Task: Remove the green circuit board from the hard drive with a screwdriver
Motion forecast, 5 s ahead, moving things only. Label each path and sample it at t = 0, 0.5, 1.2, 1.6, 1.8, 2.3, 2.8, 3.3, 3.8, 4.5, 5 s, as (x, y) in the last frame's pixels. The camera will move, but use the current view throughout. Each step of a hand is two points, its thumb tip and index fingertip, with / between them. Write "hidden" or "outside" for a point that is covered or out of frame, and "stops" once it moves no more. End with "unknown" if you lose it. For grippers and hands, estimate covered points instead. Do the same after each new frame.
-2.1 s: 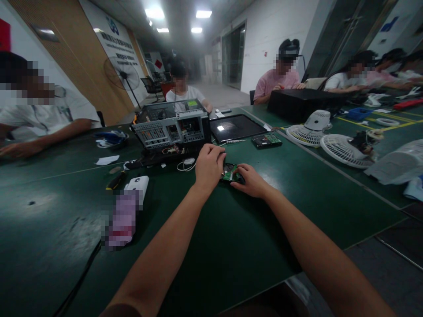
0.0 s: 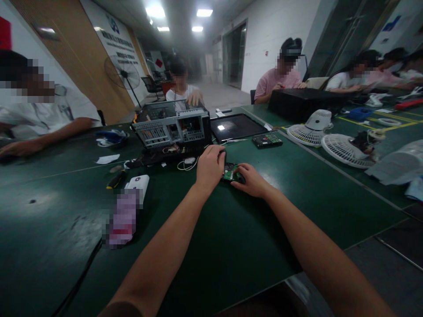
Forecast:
dark-handled screwdriver: (220, 157) (220, 158) (220, 159) (221, 157) (221, 158) (220, 158) (220, 158) (222, 157) (225, 159) (209, 170) (207, 173)
black hard drive: (231, 173) (231, 173) (231, 173) (231, 173) (231, 173) (231, 173) (232, 173) (232, 173) (234, 173) (228, 172) (223, 179)
green circuit board: (228, 175) (228, 175) (228, 175) (228, 175) (228, 175) (228, 175) (229, 176) (232, 175) (233, 176) (229, 176) (224, 184)
left hand: (223, 153)/(227, 149) (224, 154)/(226, 149) (226, 155)/(225, 150) (222, 154)/(227, 150) (225, 155)/(227, 150) (224, 153)/(225, 150) (226, 154)/(226, 148) (227, 157)/(228, 149) (227, 160)/(228, 150) (216, 163)/(210, 161) (213, 174)/(206, 174)
right hand: (233, 183)/(234, 173) (233, 183)/(234, 173) (233, 183)/(234, 173) (233, 183)/(234, 173) (233, 183)/(233, 173) (233, 183)/(234, 173) (233, 181)/(234, 172) (245, 167)/(242, 164) (240, 171)/(237, 170) (237, 165)/(237, 162) (236, 171)/(239, 168)

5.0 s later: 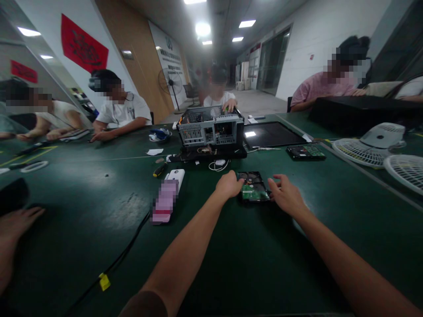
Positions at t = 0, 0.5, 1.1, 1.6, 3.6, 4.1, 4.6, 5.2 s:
dark-handled screwdriver: (237, 178) (242, 177) (249, 177) (225, 189) (238, 198) stops
black hard drive: (253, 187) (252, 188) (257, 197) (261, 184) hidden hidden (323, 167) (267, 183)
green circuit board: (254, 192) (249, 196) (246, 199) (250, 180) hidden hidden (309, 171) (309, 171)
left hand: (243, 179)/(236, 179) (245, 179)/(241, 175) (250, 179)/(254, 173) (229, 168)/(229, 173) (249, 183)/(249, 178) (250, 184)/(250, 178) (249, 183)/(249, 178) (246, 180)/(245, 174)
right hand: (268, 181)/(271, 178) (263, 193)/(267, 169) (267, 210)/(262, 172) (259, 193)/(272, 167) unknown

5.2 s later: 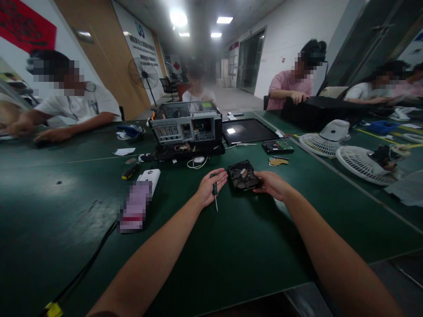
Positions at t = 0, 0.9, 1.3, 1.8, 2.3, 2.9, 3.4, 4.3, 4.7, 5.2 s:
dark-handled screwdriver: (215, 192) (206, 187) stops
black hard drive: (244, 176) (235, 185) (237, 184) stops
green circuit board: (278, 162) (278, 162) (278, 162) (278, 162) (277, 161) (275, 159) (285, 159) (273, 160) (272, 160) (296, 155)
left hand: (223, 174)/(223, 169) (216, 172)/(214, 169) (220, 176)/(219, 171) stops
right hand: (254, 173)/(252, 174) (252, 174)/(251, 174) (253, 174)/(253, 173) (277, 169)/(275, 163) (284, 165)/(283, 151) (284, 161)/(283, 151) (293, 161)/(292, 160) (283, 164)/(277, 159) (280, 163)/(278, 160) (300, 160)/(302, 159)

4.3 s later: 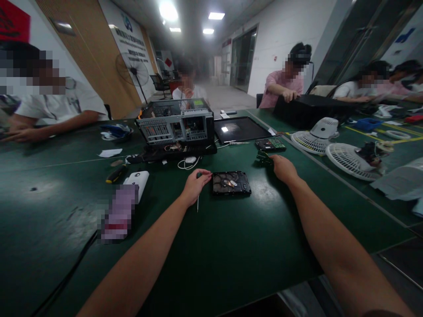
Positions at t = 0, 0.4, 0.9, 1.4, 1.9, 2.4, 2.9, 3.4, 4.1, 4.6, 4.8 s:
green circuit board: (265, 158) (264, 158) (288, 153) (289, 156) (246, 175) (244, 180) (247, 183) (245, 183) (242, 184) stops
right hand: (276, 162)/(270, 157) (272, 161)/(270, 159) (292, 157)/(294, 156) (293, 157)/(296, 158) (251, 167)/(254, 163) (242, 176)/(244, 163) (242, 179)/(242, 163) (241, 181)/(242, 166) (241, 182)/(241, 169) stops

